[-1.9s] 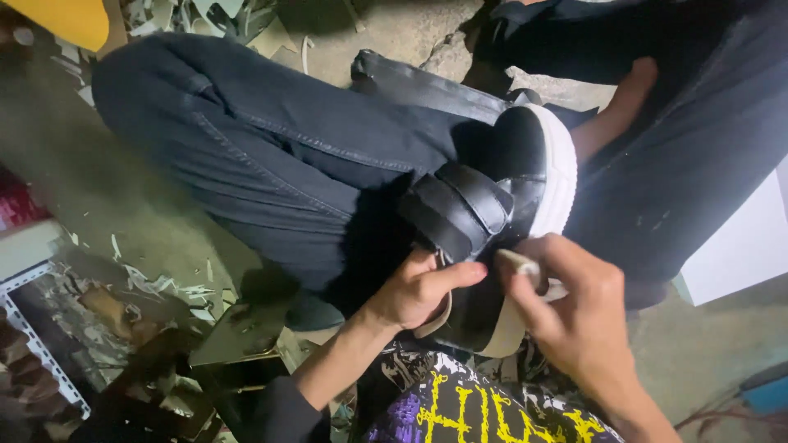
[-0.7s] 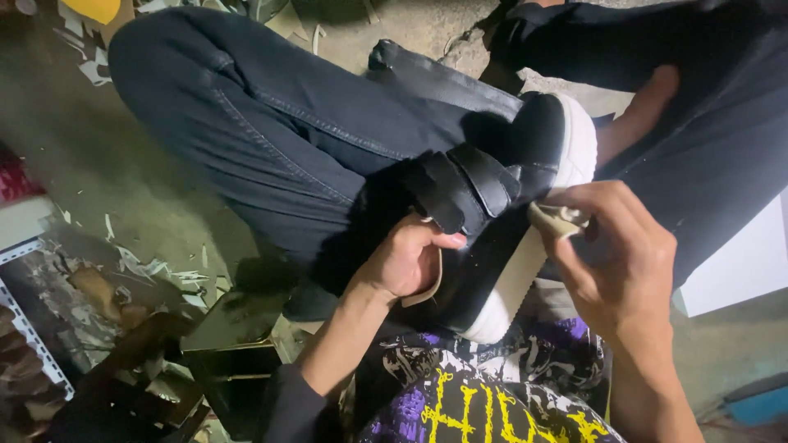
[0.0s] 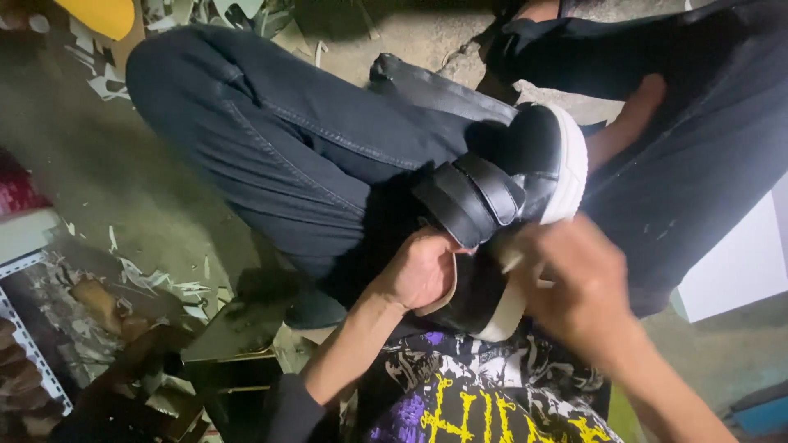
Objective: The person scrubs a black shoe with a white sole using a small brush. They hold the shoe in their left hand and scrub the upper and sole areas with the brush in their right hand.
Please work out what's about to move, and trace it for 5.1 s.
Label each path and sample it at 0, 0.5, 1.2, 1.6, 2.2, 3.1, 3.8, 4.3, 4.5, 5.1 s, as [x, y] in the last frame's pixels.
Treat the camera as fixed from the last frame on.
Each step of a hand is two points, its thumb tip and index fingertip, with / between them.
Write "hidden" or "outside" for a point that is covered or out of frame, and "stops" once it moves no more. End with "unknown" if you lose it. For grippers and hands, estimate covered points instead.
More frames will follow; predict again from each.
black strap shoe with white sole: [505, 212] [504, 220] [498, 211] [489, 194] [486, 197] [486, 194] [488, 206] [491, 201] [486, 197] [482, 199]
small beige scrubbing brush: [518, 262] [613, 182] [580, 281] [545, 266] [544, 244] [538, 255] [599, 222] [541, 276] [534, 266] [529, 270]
left hand: [466, 240]/[481, 232] [467, 252]/[486, 228] [500, 302]/[494, 283] [492, 284]/[495, 276] [489, 270]/[490, 263] [489, 268]/[483, 247] [476, 263]/[461, 234] [478, 286]/[490, 275] [479, 281]/[493, 268] [493, 280]/[486, 248]
right hand: [512, 246]/[514, 253] [610, 197]/[594, 192] [565, 277]/[557, 257] [530, 256]/[531, 245] [528, 247]/[524, 238] [517, 251]/[521, 247] [562, 216]/[572, 213] [519, 268]/[520, 266] [521, 261]/[520, 256] [509, 258]/[515, 258]

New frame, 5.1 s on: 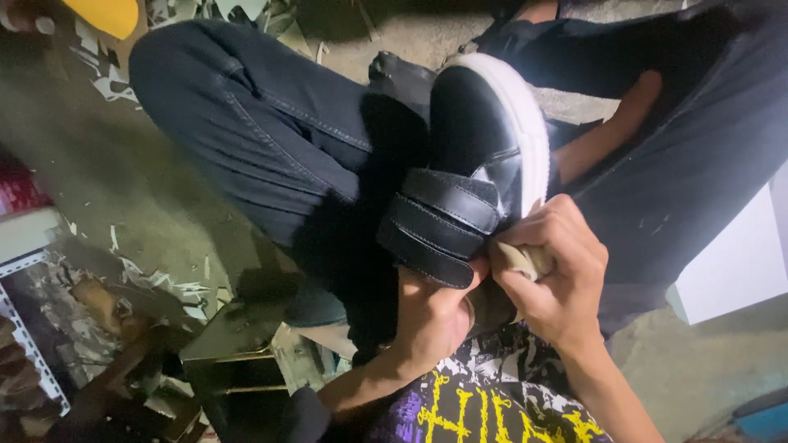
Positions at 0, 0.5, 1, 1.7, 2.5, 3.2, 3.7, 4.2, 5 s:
black strap shoe with white sole: [475, 188] [495, 207] [480, 206] [503, 228] [478, 216] [474, 213] [489, 228] [485, 211] [467, 203]
small beige scrubbing brush: [522, 258] [598, 227] [531, 247] [613, 230] [539, 257] [528, 269] [593, 244] [527, 290] [521, 257]
left hand: [486, 268]/[480, 237] [479, 271]/[463, 239] [485, 270]/[466, 242] [477, 285]/[466, 243] [491, 279]/[481, 243] [487, 280]/[477, 240] [473, 284]/[456, 237] [485, 297]/[481, 250] [482, 278]/[473, 240]
right hand: [502, 246]/[508, 246] [563, 225]/[575, 220] [510, 245]/[519, 250] [586, 222]/[596, 218] [519, 260]/[526, 256] [514, 267]/[520, 263] [566, 230]/[574, 239] [508, 278]/[511, 281] [507, 253]/[511, 251]

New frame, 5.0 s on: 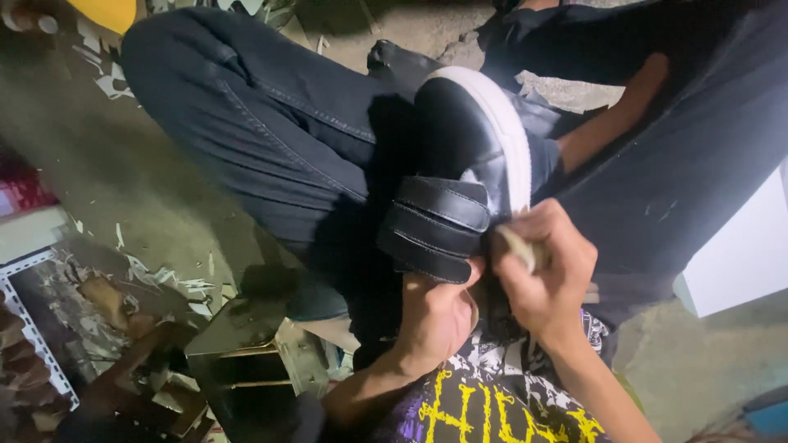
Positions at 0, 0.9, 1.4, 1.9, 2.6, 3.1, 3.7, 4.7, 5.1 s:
small beige scrubbing brush: [521, 249] [500, 259] [500, 258] [492, 244] [492, 251] [536, 198] hidden [535, 223] [521, 125]
left hand: [481, 270]/[472, 232] [494, 253]/[474, 209] [475, 257]/[453, 214] [467, 255]/[462, 238] [473, 244]/[457, 207] [455, 248]/[445, 216] [430, 260]/[445, 222] [439, 207]/[463, 178] [484, 197]/[498, 213]
right hand: [507, 245]/[511, 243] [478, 238]/[496, 240] [481, 241]/[498, 238] [474, 233]/[486, 232] [478, 239]/[488, 229] [516, 202]/[529, 186] [462, 263]/[460, 264] [520, 233]/[517, 225] [510, 128]/[510, 119]

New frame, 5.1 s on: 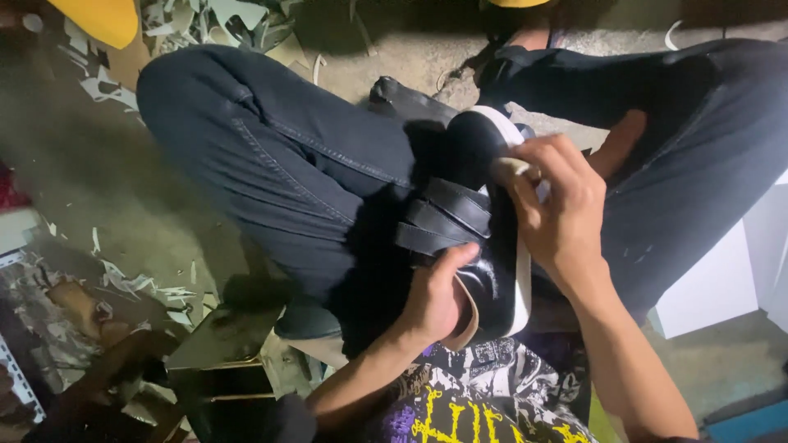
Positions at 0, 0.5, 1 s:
black strap shoe with white sole: [473, 221] [481, 237] [406, 248]
small beige scrubbing brush: [517, 170] [605, 112] [478, 246]
left hand: [481, 234]/[492, 247] [461, 316]/[460, 306] [411, 337]/[408, 343]
right hand: [507, 172]/[507, 164] [580, 121]/[584, 107] [468, 253]/[460, 243]

